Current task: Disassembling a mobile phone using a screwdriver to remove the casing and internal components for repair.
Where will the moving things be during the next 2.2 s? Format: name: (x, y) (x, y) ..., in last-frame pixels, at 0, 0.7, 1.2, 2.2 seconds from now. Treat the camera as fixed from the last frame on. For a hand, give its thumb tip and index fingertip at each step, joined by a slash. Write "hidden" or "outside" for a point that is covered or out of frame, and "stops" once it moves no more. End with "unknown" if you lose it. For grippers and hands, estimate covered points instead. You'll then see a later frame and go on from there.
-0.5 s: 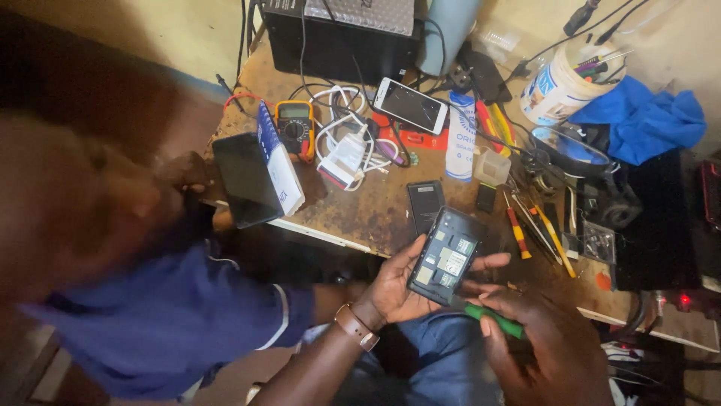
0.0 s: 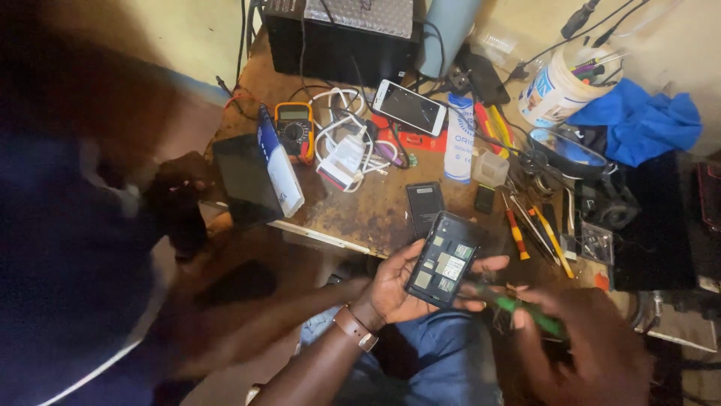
green-handled screwdriver: (520, 310) (551, 305) (541, 299) (558, 281)
left hand: (423, 241)/(482, 253) (420, 241)/(477, 231) (419, 243)/(478, 231) (421, 244)/(480, 243)
right hand: (524, 314)/(527, 288) (547, 310)/(529, 301) (550, 309)/(558, 281) (565, 287)/(585, 268)

